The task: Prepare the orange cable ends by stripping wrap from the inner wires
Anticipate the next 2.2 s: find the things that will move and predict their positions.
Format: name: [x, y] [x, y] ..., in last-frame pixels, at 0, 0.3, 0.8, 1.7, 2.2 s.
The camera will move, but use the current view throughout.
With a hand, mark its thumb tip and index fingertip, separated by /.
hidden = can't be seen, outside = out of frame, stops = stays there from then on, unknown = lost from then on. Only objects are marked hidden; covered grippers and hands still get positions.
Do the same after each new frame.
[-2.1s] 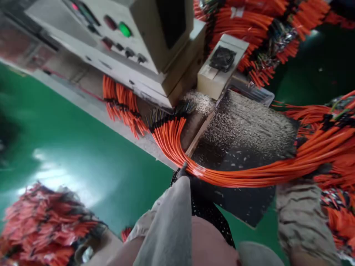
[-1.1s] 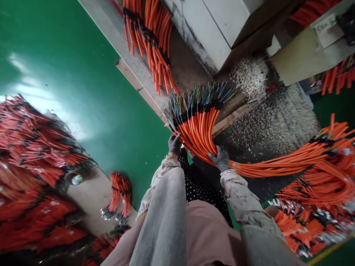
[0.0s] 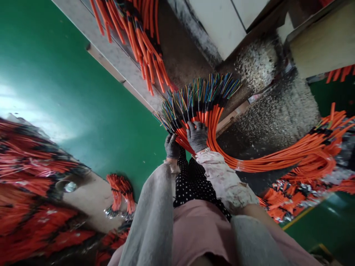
left hand: [176, 134]/[173, 135] [174, 132]/[173, 130] [172, 128]/[167, 125] unknown

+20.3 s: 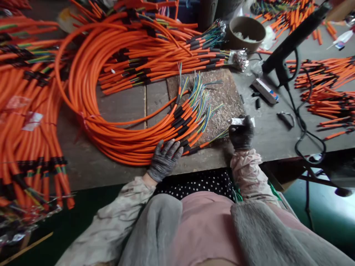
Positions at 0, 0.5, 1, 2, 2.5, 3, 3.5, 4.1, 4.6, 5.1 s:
coiled orange cable bundle: [97, 129] [106, 121] [94, 122] stops
small white tube: hidden hidden [243, 128] [249, 155] [203, 163] [209, 177] [213, 182] [221, 149] [240, 157] [255, 140]
single orange cable: [183, 154] [183, 154] [195, 133] [190, 189] [173, 207] [185, 233] [193, 207] [183, 171] [178, 161] [180, 156]
left hand: [178, 156]/[183, 148] [171, 136]/[172, 129] [204, 127]/[203, 124] [184, 168]/[193, 153] [191, 213]/[190, 170] [198, 206]/[190, 164] [199, 138]/[190, 140] [236, 201]/[245, 195] [144, 160]/[145, 156] [200, 135]/[198, 129]

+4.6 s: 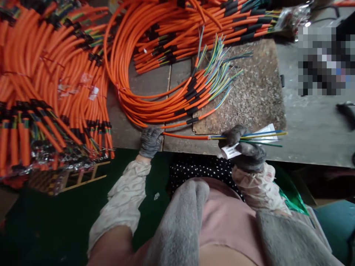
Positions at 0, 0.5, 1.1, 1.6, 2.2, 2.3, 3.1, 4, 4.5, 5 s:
small white tube: [250, 142] [282, 132] [239, 121] [255, 139] [212, 147] [211, 155] [235, 130] [250, 142] [251, 121] [279, 132]
single orange cable: [179, 124] [179, 126] [185, 138] [174, 150] [171, 144] [168, 148] [186, 144] [184, 142] [183, 133] [199, 135]
left hand: [161, 135]/[163, 131] [216, 120]/[215, 112] [228, 113]/[221, 118] [191, 117]/[198, 109] [188, 144]/[185, 109] [188, 123]/[183, 114] [227, 191]/[235, 190] [158, 139]/[161, 134] [226, 127]/[226, 121] [204, 98]/[205, 95]
right hand: [239, 146]/[232, 141] [272, 123]/[265, 115] [225, 117]/[226, 114] [244, 130]/[213, 117] [190, 143]/[187, 141] [187, 151]/[187, 145] [217, 132]/[219, 134] [238, 143]/[235, 138] [242, 117]/[230, 114] [267, 126]/[259, 121]

